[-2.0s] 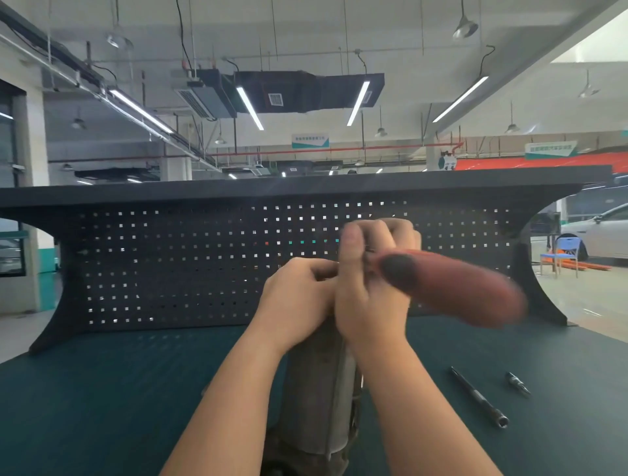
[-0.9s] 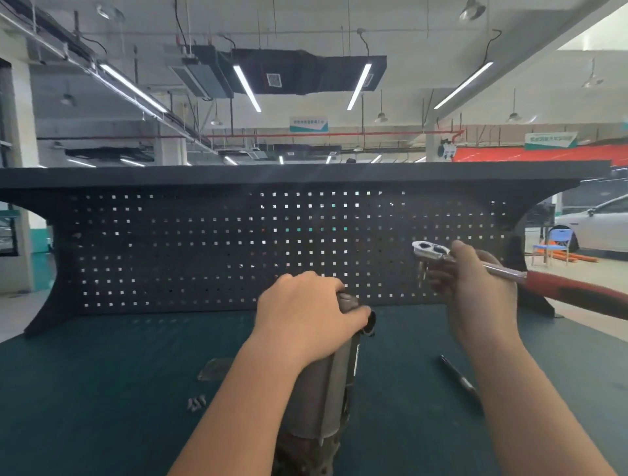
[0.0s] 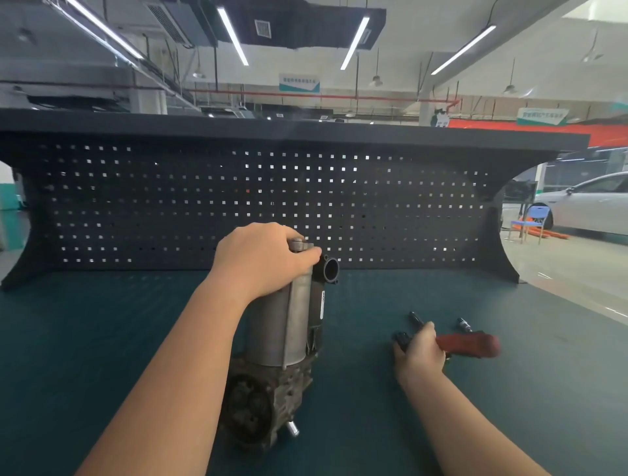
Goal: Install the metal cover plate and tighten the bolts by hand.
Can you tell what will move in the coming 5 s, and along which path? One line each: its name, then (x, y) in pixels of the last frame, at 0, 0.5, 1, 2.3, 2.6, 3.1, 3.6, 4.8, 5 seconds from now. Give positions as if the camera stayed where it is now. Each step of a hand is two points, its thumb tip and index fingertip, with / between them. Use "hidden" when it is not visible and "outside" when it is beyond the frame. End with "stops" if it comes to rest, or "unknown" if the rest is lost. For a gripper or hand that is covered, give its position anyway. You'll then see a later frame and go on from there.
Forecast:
red-handled ratchet wrench: (451, 343) (455, 357) (438, 366) stops
cylindrical metal compressor assembly: (279, 343) (273, 343) (261, 334) (297, 347) (295, 341) (281, 377) (250, 341) (297, 330) (294, 329)
left hand: (318, 242)/(308, 241) (306, 241)/(298, 237) (262, 240)/(264, 244) (283, 401)/(266, 365) (271, 374)/(264, 361) (255, 397)/(258, 405) (247, 315)/(221, 327) (258, 350)/(214, 287) (257, 343)/(217, 291)
right hand: (425, 321)/(412, 319) (413, 326)/(408, 331) (399, 330)/(375, 330) (316, 332)/(320, 315) (330, 315)/(322, 312) (331, 320)/(335, 309) (332, 300)/(354, 295) (368, 305)/(365, 292) (367, 303)/(359, 292)

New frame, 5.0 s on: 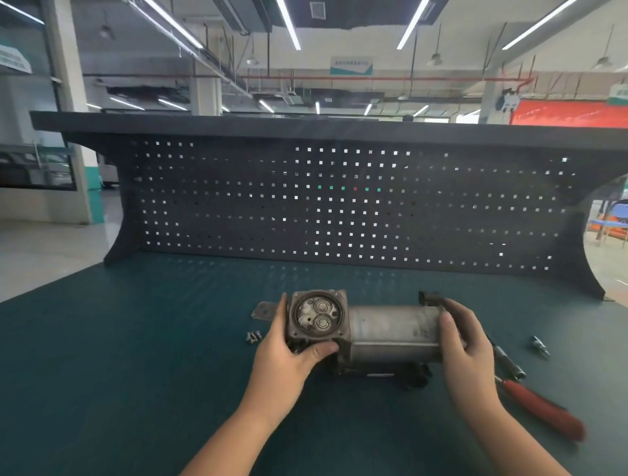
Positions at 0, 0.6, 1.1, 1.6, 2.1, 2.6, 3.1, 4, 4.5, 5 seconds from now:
cylindrical metal compressor assembly: (368, 336) (371, 334) (368, 332) (385, 336) (360, 332) (340, 332) (325, 338) (329, 332) (330, 329) (342, 333)
bunch of small bolts: (254, 337) (254, 337) (254, 337) (254, 337) (254, 337) hidden hidden hidden hidden (323, 230)
left hand: (338, 348)/(295, 291) (326, 337)/(317, 303) (352, 348)/(314, 304) (423, 412)/(363, 347) (345, 341)/(341, 335) (247, 306)/(249, 302) (274, 290)/(282, 291) (260, 325)/(248, 309) (238, 292)/(249, 305) (322, 229)/(322, 230)
right hand: (440, 316)/(434, 305) (442, 310)/(432, 297) (436, 302)/(439, 332) (347, 291)/(372, 323) (327, 313)/(352, 320) (337, 343)/(321, 295) (320, 349)/(312, 282) (358, 286)/(346, 271) (355, 289)/(347, 274) (370, 267)/(368, 282)

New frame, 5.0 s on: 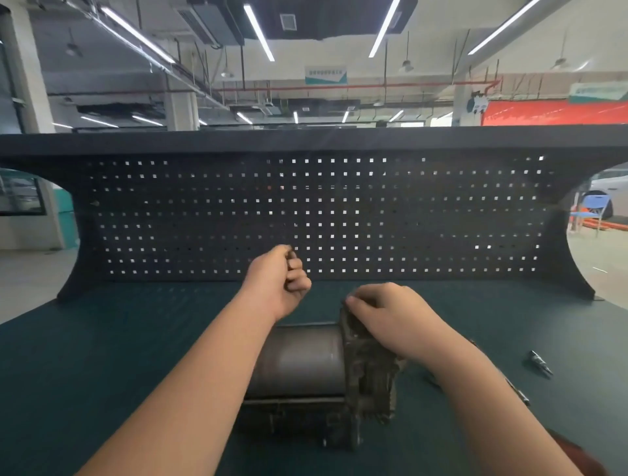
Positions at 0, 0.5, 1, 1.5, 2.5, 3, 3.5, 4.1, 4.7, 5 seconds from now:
cylindrical metal compressor assembly: (319, 378) (309, 370) (308, 376) (289, 428) (291, 422) stops
square metal cover plate: (232, 335) (238, 322) (243, 311) (328, 297) (335, 364) (369, 315) (356, 356) stops
bunch of small bolts: (291, 256) hidden hidden hidden hidden hidden hidden (285, 321) hidden hidden
left hand: (292, 253)/(290, 256) (229, 333)/(232, 345) (234, 310)/(222, 320) (289, 279)/(303, 312) (285, 287)/(310, 308) (279, 289)/(307, 307) (271, 280)/(291, 280) (283, 287)/(315, 293) (307, 276)/(317, 280) (373, 322)/(353, 340)
right hand: (347, 295)/(347, 312) (333, 308)/(335, 307) (328, 358)/(330, 304) (299, 395)/(333, 372) (356, 400)/(341, 361) (373, 269)/(378, 301) (366, 320)/(347, 325) (289, 308)/(287, 302) (342, 306)/(352, 309) (387, 351)/(378, 338)

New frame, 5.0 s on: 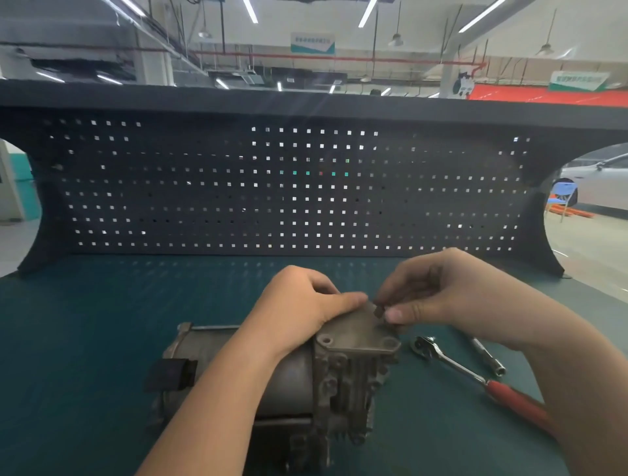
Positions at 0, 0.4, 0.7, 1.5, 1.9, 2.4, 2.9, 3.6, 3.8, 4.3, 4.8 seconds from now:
bunch of small bolts: hidden hidden hidden hidden (302, 320) (238, 268) hidden hidden hidden hidden hidden
small metal bolt: (379, 310) (386, 317) (387, 335) (386, 337) (386, 335) (390, 335) (390, 339) (389, 330) (393, 335) stops
left hand: (367, 295)/(346, 312) (356, 291)/(333, 310) (344, 279)/(321, 312) (322, 270)/(327, 303) (305, 317)/(314, 315) (247, 274)/(243, 271) (363, 296)/(350, 307) (370, 302)/(347, 308) stops
right hand: (386, 322)/(377, 310) (386, 324)/(381, 316) (378, 336)/(370, 325) (376, 336)/(370, 327) (376, 337)/(369, 329) (384, 338)/(373, 332) (381, 339)/(375, 337) (380, 327)/(371, 328) (382, 332)/(380, 336) (373, 343)/(390, 336) (361, 352)/(381, 324)

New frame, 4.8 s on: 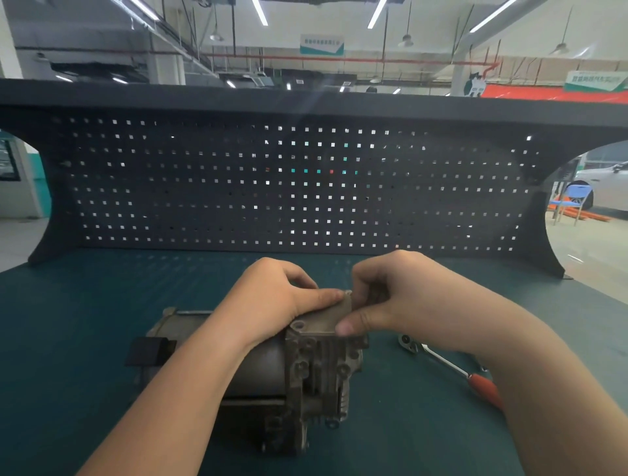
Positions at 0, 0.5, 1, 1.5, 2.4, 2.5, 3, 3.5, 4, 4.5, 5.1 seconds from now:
right hand: (329, 335)/(352, 310) (359, 333)/(352, 323) (353, 331)/(357, 320) (356, 339)/(351, 321) (354, 341)/(352, 317) (357, 333)/(342, 317) (361, 338)/(358, 323) (359, 338)/(356, 322) (359, 332)/(352, 321) (356, 337)/(360, 322) (350, 341)/(356, 319)

